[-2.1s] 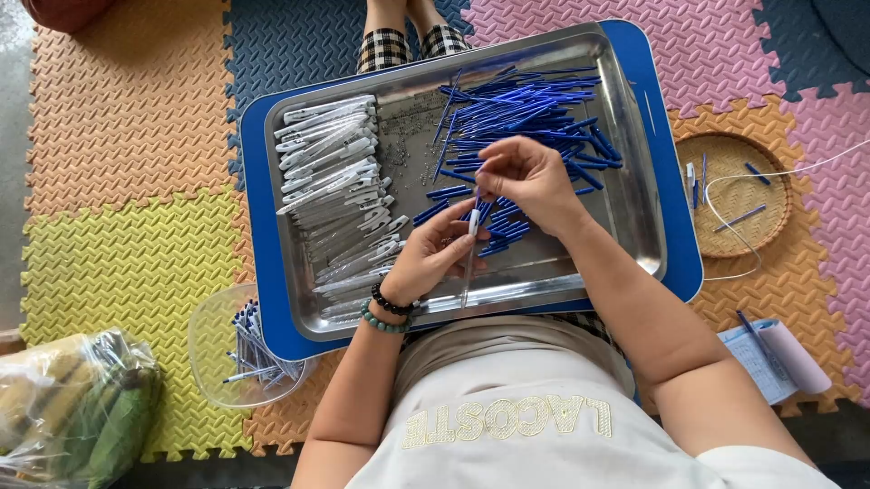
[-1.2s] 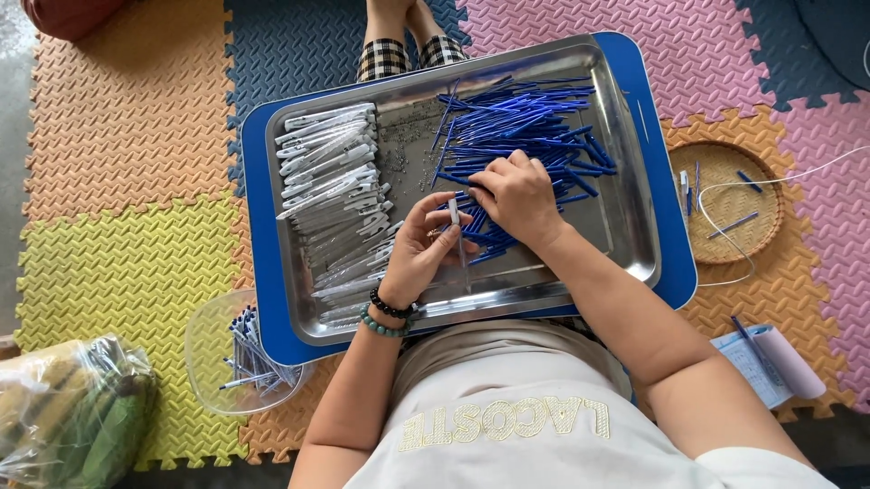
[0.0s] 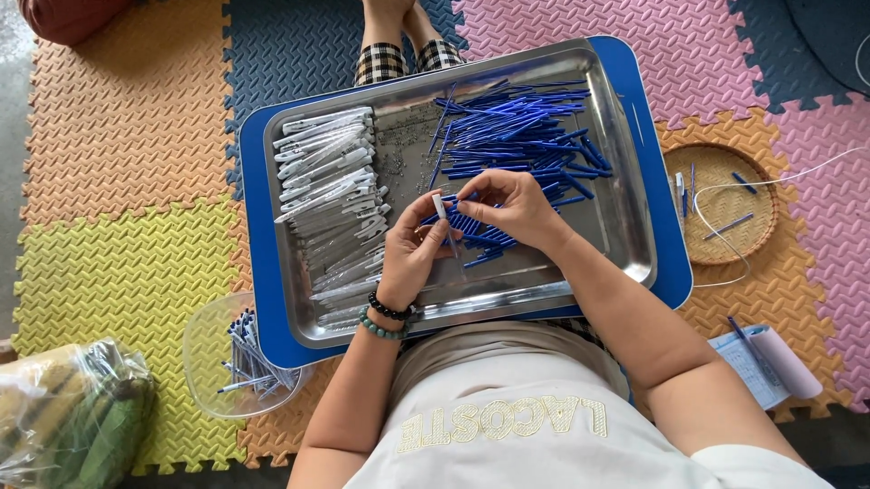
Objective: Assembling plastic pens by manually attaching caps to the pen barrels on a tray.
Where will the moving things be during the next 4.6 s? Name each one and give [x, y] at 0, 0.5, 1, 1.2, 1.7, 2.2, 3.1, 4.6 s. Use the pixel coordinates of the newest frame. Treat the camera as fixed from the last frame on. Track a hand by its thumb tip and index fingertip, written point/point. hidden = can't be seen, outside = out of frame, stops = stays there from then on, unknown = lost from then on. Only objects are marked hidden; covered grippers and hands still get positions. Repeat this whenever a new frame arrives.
clear pen barrel with white clip: [447, 231] [461, 246] [465, 249] [465, 250] [461, 246] [471, 228] [468, 230] [250, 216]
blue pen cap: [469, 200] [475, 181] [471, 187] [468, 191] [462, 187] [486, 175] [481, 177] hidden
left hand: [440, 220]/[436, 191] [454, 229]/[453, 196] [462, 235]/[461, 201] [463, 237]/[462, 205] [458, 230]/[455, 213] [467, 242]/[471, 222] [465, 240]/[470, 220] [282, 246]/[245, 219]
right hand: [464, 207]/[458, 194] [477, 175]/[478, 154] [471, 182]/[473, 163] [469, 190]/[468, 167] [461, 201]/[456, 164] [489, 167]/[485, 145] [489, 162]/[480, 159] [463, 192]/[458, 189]

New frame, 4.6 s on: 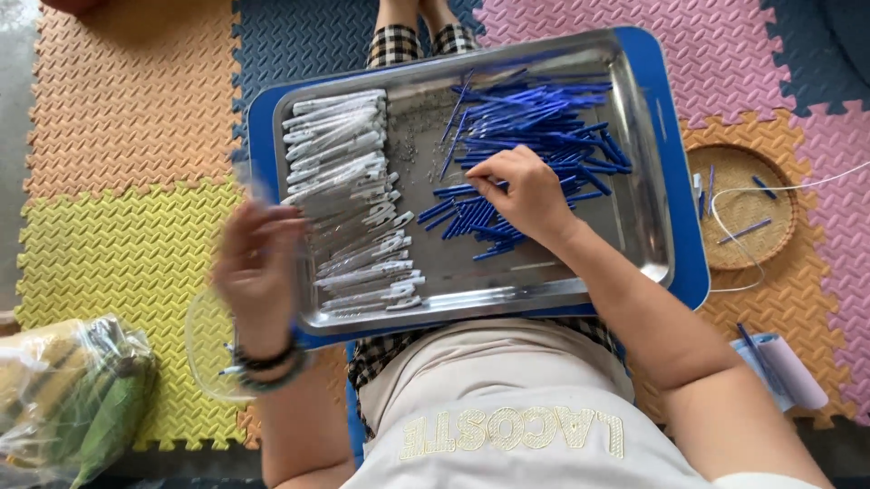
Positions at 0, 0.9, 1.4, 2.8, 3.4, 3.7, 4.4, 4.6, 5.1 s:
clear pen barrel with white clip: hidden [371, 237] [391, 222] [457, 231] [452, 230] [453, 230] [455, 242] [459, 250] [463, 245]
thin blue ink refill: hidden hidden hidden hidden hidden hidden [488, 170] [483, 176] [463, 241]
left hand: [290, 228]/[253, 199] [382, 257]/[384, 244] [403, 215]/[397, 182] [462, 210]/[453, 178] [443, 204]/[438, 173] [444, 204]/[439, 173] [450, 214]/[452, 187] [459, 222]/[464, 196] [460, 221]/[461, 189]
right hand: [475, 179]/[470, 175] [450, 192]/[445, 190] [469, 181]/[463, 172] [488, 153]/[484, 160] [504, 156]/[506, 153] [503, 146]/[497, 147] [495, 156]/[483, 157] [490, 162]/[478, 163] [469, 188]/[463, 174]

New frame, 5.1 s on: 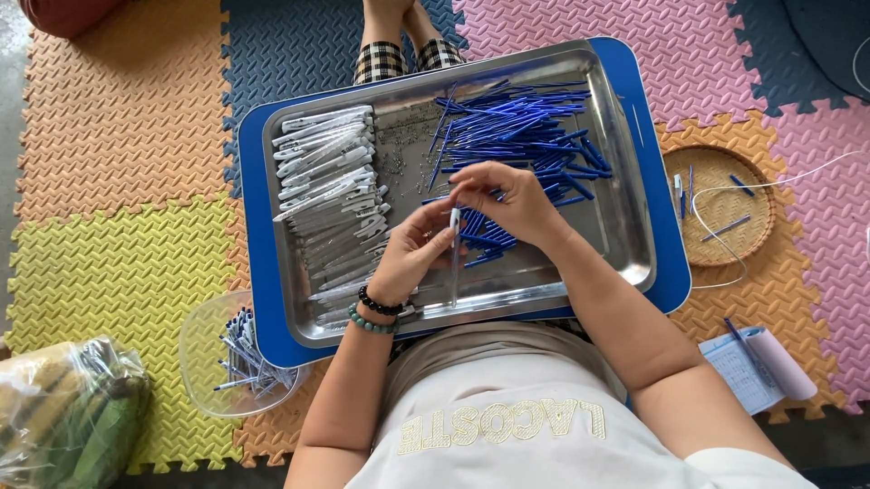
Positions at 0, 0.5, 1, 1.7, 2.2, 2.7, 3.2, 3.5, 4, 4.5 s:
clear pen barrel with white clip: [454, 253] [443, 236] [451, 245] [456, 248] [460, 256] [459, 250] [459, 249] [458, 247] [461, 224] [460, 223]
blue pen cap: hidden hidden [460, 195] [477, 176] [467, 186] [461, 189] [463, 196] [462, 195] [476, 172] hidden
left hand: [451, 228]/[451, 197] [435, 219]/[432, 187] [445, 227]/[445, 199] [450, 229]/[450, 201] [460, 238]/[460, 208] [458, 235]/[458, 212] stops
right hand: [459, 196]/[452, 183] [468, 211]/[474, 205] [462, 203]/[462, 190] [471, 185]/[470, 137] [465, 193]/[462, 148] [458, 200]/[454, 161] [462, 187]/[455, 166] [461, 189]/[456, 173] [480, 161]/[475, 153] [476, 168]/[471, 168]

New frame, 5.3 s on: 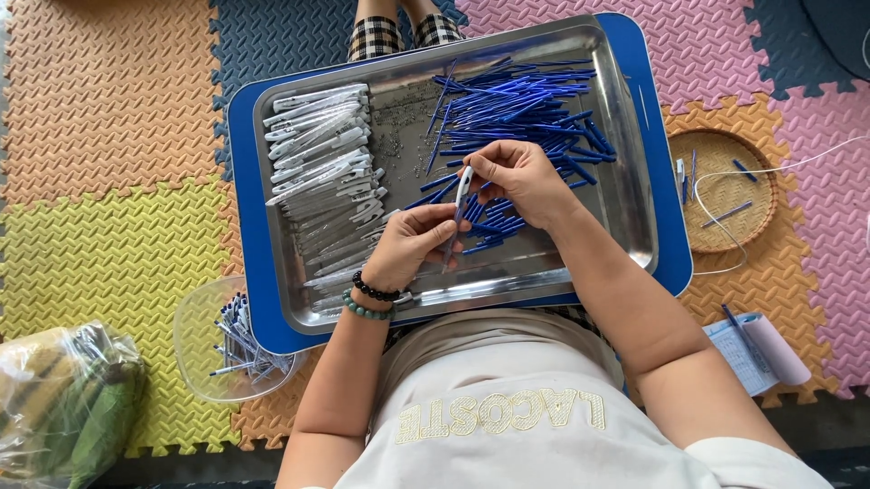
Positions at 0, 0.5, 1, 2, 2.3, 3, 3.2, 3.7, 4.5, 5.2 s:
clear pen barrel with white clip: [458, 215] [383, 189] [191, 304] hidden hidden hidden hidden hidden hidden hidden
clear pen barrel with white clip: hidden hidden hidden [346, 229] [355, 225] [454, 223] [455, 225] [453, 223] [438, 214] [437, 211]
left hand: [452, 223]/[458, 206] [389, 208]/[390, 188] [199, 317]/[188, 307] [363, 238]/[363, 232] [356, 232]/[361, 216] [455, 207]/[448, 173] [458, 211]/[450, 177] [454, 210]/[446, 179] [425, 192]/[418, 157] [426, 193]/[416, 161]
right hand: [476, 157]/[470, 160] [466, 159]/[464, 152] [397, 171]/[403, 178] [429, 200]/[420, 192] [453, 176]/[445, 170] [458, 169]/[458, 160] [458, 169]/[459, 158] [455, 173]/[455, 171] [491, 133]/[486, 129] [479, 145]/[477, 146]

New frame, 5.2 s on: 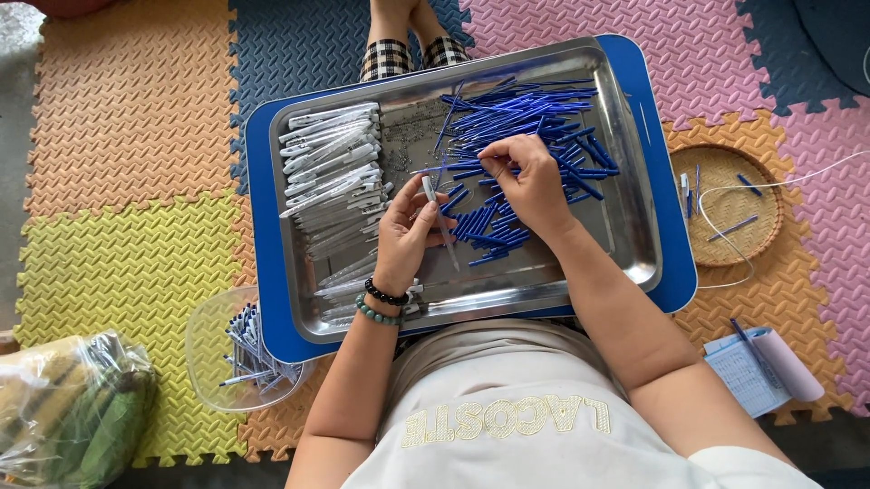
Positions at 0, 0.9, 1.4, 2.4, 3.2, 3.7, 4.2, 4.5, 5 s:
clear pen barrel with white clip: [440, 221] [452, 230] [458, 243] [455, 245] [431, 222] [439, 224] [457, 237] [460, 243] [463, 242]
thin blue ink refill: [465, 164] [486, 152] [494, 161] [458, 237] [432, 227] hidden hidden hidden hidden
blue pen cap: hidden hidden hidden hidden hidden [461, 172] [473, 181] stops
left hand: [430, 204]/[420, 173] [446, 212]/[442, 178] [458, 226]/[459, 193] [458, 224]/[463, 197] [416, 200]/[410, 164] [428, 207]/[422, 172] [452, 221]/[452, 195] [459, 226]/[460, 200] [464, 228]/[467, 202]
right hand: [482, 158]/[480, 158] [516, 131]/[516, 125] [516, 132]/[515, 118] [479, 161]/[481, 148] [460, 198]/[462, 193] [474, 174]/[466, 171] [477, 176]/[473, 165] [481, 167]/[474, 158] [470, 179]/[464, 159]

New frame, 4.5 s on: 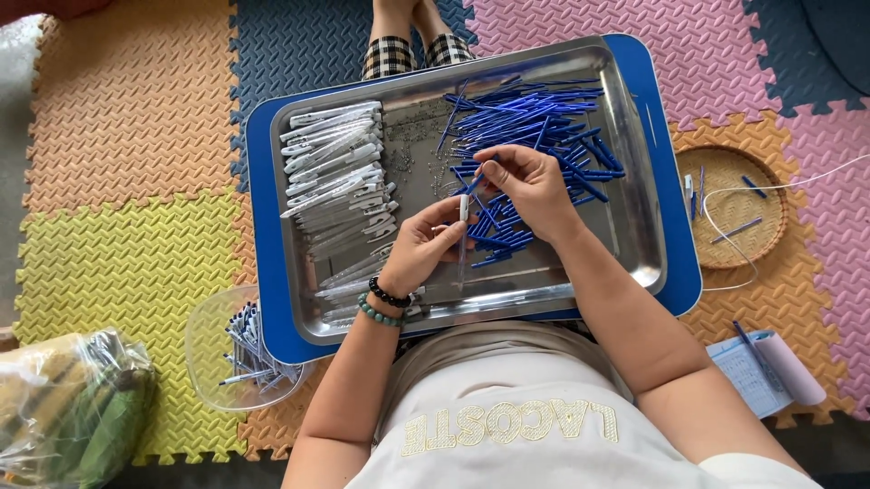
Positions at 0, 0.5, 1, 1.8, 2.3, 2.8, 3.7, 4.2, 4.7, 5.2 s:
clear pen barrel with white clip: [462, 240] [466, 240] [463, 234] [469, 218] [469, 217] [469, 216] [469, 218] [468, 220] [469, 219] [298, 197]
left hand: [461, 223]/[463, 197] [467, 226]/[470, 200] [459, 220]/[465, 201] [466, 230]/[470, 209] [466, 230]/[470, 209] [465, 229]/[469, 208] [464, 228]/[470, 207] [464, 230]/[469, 209] [465, 231]/[471, 210] [326, 221]/[313, 192]
right hand: [485, 164]/[478, 155] [474, 176]/[467, 155] [467, 184]/[461, 164] [490, 157]/[480, 150] [486, 158]/[478, 158] [486, 158]/[478, 160] [488, 159]/[477, 161] [487, 163]/[481, 167] [488, 163]/[477, 163] [437, 211]/[430, 203]

